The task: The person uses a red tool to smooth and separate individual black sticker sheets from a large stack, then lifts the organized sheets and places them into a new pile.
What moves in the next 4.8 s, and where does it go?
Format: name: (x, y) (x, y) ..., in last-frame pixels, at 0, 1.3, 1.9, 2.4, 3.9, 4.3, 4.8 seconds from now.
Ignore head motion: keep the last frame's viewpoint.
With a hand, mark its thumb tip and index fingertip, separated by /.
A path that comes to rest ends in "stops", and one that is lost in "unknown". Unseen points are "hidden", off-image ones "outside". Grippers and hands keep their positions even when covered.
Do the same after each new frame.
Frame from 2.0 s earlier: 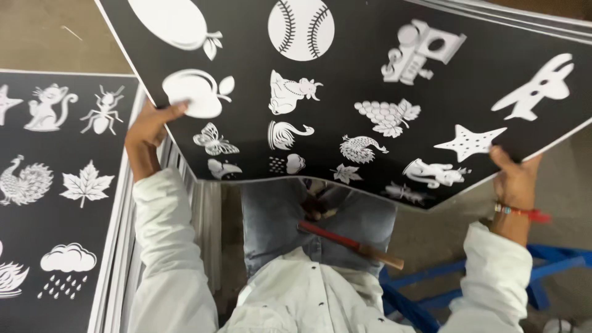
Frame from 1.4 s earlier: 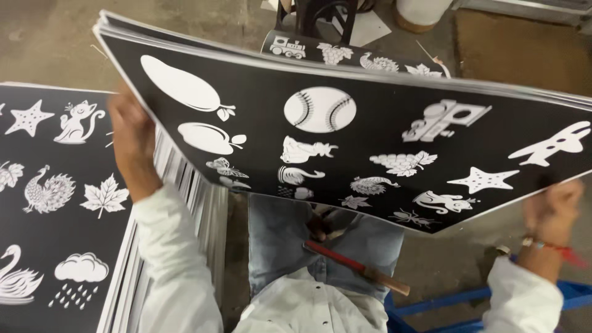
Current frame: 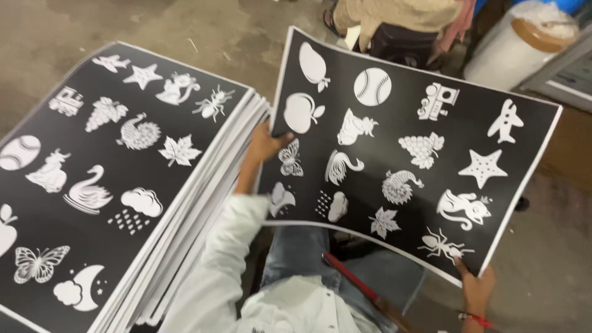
bunch of black printed sheets: (388, 143) (121, 127) (136, 152) (135, 151) (222, 124) stops
red knife with wooden handle: (361, 289) hidden hidden hidden (406, 255) (418, 223) (466, 167)
roll of black printed sheets: (310, 148) (310, 148) (310, 148) (310, 148) hidden (397, 125) (397, 126)
left hand: (290, 136)/(284, 127) (69, 246)/(60, 242) (51, 268)/(44, 281) (82, 261)/(46, 285) unknown

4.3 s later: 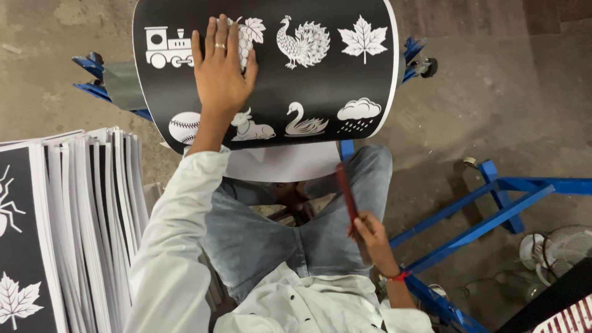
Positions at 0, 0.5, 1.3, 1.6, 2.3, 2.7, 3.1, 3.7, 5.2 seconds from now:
red knife with wooden handle: (352, 209) (374, 148) (319, 119) (404, 86) (399, 122) (394, 97) (379, 111) (381, 135) (304, 137)
roll of black printed sheets: (266, 74) (266, 76) (269, 79) (275, 80) (277, 88) (264, 88) (271, 100) (281, 109) (278, 120)
fanned bunch of black printed sheets: hidden hidden (267, 46) (237, 13) (238, 31) (253, 28) (241, 37) (230, 48) (257, 56)
left hand: (250, 52)/(232, 25) (257, 112)/(243, 94) (274, 105)/(251, 48) (210, 53)/(207, 16) (211, 76)/(207, 38) (247, 77)/(230, 32) (217, 85)/(214, 46) (212, 104)/(209, 66) (241, 108)/(240, 71)
right hand: (357, 221)/(352, 221) (376, 161)/(361, 153) (320, 113)/(314, 114) (360, 104)/(379, 104) (380, 132)/(377, 135) (381, 101)/(369, 110) (348, 119)/(355, 123) (365, 135)/(370, 138) (298, 142)/(291, 142)

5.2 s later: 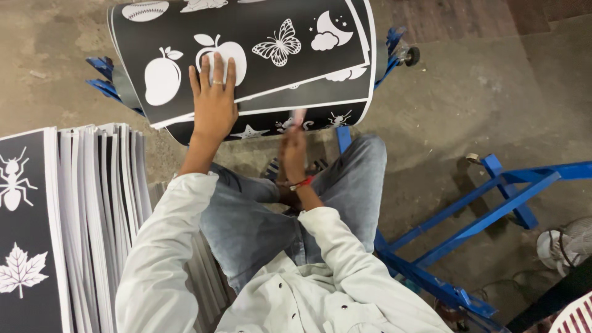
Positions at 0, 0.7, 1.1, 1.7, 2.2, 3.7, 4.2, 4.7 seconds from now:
red knife with wooden handle: (297, 128) (389, 73) (387, 72) (383, 113) (376, 83) (388, 96) (363, 134) (344, 134)
roll of black printed sheets: (268, 106) (260, 68) (259, 63) (273, 95) (265, 74) (265, 82) (279, 123) (279, 123)
fanned bunch of black printed sheets: (245, 46) (222, 6) (223, 4) (221, 39) (252, 9) (251, 17) (258, 60) (260, 59)
left hand: (234, 96)/(230, 60) (201, 42)/(204, 18) (203, 33)/(198, 0) (214, 93)/(207, 53) (236, 45)/(236, 12) (233, 53)/(232, 19) (262, 119)/(247, 83) (243, 110)/(250, 87)
right hand: (291, 131)/(285, 133) (361, 82)/(366, 90) (367, 82)/(377, 84) (364, 119)/(367, 126) (375, 84)/(364, 92) (384, 101)/(373, 108) (359, 133)/(347, 139) (342, 133)/(329, 139)

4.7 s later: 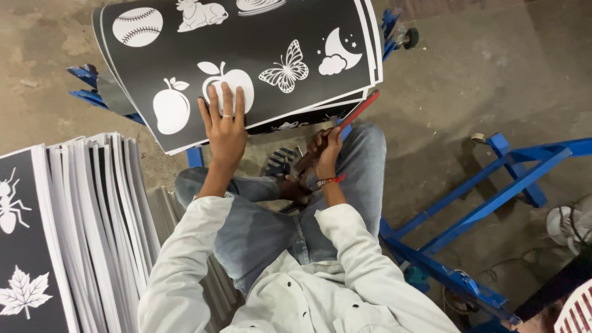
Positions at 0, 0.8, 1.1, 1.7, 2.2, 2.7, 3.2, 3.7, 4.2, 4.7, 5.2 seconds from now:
red knife with wooden handle: (340, 128) (283, 138) (374, 56) (374, 106) (372, 88) (294, 109) (379, 76) (371, 114) (277, 133) (341, 116) (361, 94)
roll of black printed sheets: (278, 127) (278, 127) (247, 66) (266, 93) (253, 79) (261, 106) (254, 73) (273, 111) (274, 117) (258, 113) (258, 113)
fanned bunch of black printed sheets: (245, 57) (241, 54) (188, 1) (212, 26) (218, 9) (235, 32) outside (207, 43) (233, 48) (223, 53) (227, 39)
left hand: (232, 112)/(237, 89) (237, 115)/(217, 71) (191, 24)/(185, 6) (201, 80)/(190, 39) (207, 50)/(192, 16) (232, 93)/(217, 56) (194, 39)/(181, 6) (202, 117)/(192, 75) (223, 112)/(217, 79) (216, 111)/(213, 72) (211, 100)/(209, 59)
right hand: (338, 127)/(325, 133) (283, 137)/(285, 153) (341, 78)/(351, 78) (355, 109)/(362, 109) (368, 93)/(359, 103) (289, 115)/(287, 120) (364, 87)/(371, 93) (355, 116)/(356, 122) (274, 128)/(266, 130) (346, 123)/(350, 125) (367, 99)/(378, 101)

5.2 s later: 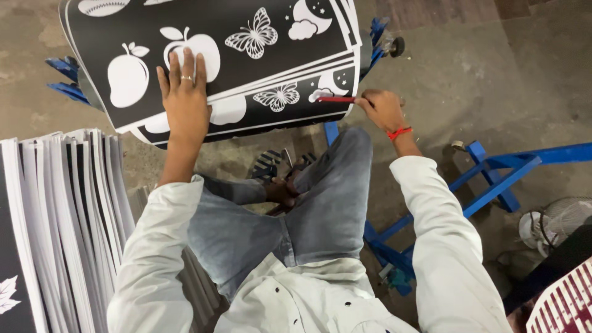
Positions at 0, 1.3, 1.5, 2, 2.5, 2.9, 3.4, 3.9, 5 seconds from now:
red knife with wooden handle: (350, 100) (356, 155) (332, 128) (318, 148) (331, 191) (320, 143) (358, 123) (365, 99) (355, 88)
roll of black printed sheets: (250, 106) (234, 87) (232, 87) (235, 90) (233, 93) (241, 125) (237, 131) (242, 67) (243, 81)
fanned bunch of black printed sheets: (217, 39) (213, 20) (215, 23) (217, 24) (221, 20) (225, 45) (221, 47) outside (204, 13)
left hand: (199, 99)/(199, 58) (200, 70)/(191, 24) (197, 63)/(189, 23) (199, 64)/(192, 22) (199, 53)/(197, 24) (207, 99)/(207, 70) (195, 100)/(196, 67) (170, 39)/(158, 2) (190, 62)/(182, 22)
right hand: (355, 106)/(365, 107) (345, 162)/(361, 154) (339, 135)/(337, 121) (328, 150)/(322, 141) (338, 188)/(334, 183) (324, 134)/(315, 138) (349, 117)/(338, 121) (344, 108)/(349, 108) (356, 91)/(344, 100)

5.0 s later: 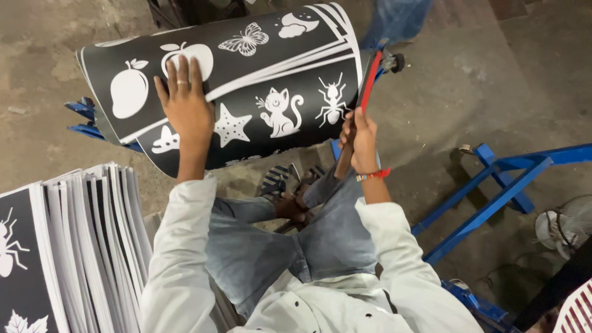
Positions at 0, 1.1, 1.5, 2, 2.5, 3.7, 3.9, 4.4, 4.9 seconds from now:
red knife with wooden handle: (361, 106) (372, 105) (358, 133) (370, 114) (335, 133) (363, 135) (368, 121) (276, 177) (369, 105)
roll of black printed sheets: (254, 113) (259, 118) (278, 145) (245, 100) (265, 140) (270, 128) (262, 118) (284, 148) (257, 100)
fanned bunch of black printed sheets: (213, 48) (207, 53) (215, 83) (214, 31) (229, 66) (201, 68) (200, 56) (225, 84) (202, 40)
left hand: (201, 94)/(193, 58) (198, 97)/(188, 60) (211, 147)/(204, 113) (204, 63)/(196, 44) (224, 126)/(215, 91) (201, 128)/(188, 92) (195, 113)/(182, 75) (207, 136)/(204, 106) (191, 87)/(180, 51)
right hand: (362, 109)/(351, 119) (352, 116)/(356, 117) (345, 140)/(349, 143) (348, 124)/(354, 127) (330, 134)/(316, 146) (343, 140)/(355, 138) (362, 131)/(354, 135) (272, 162)/(273, 178) (342, 121)/(356, 108)

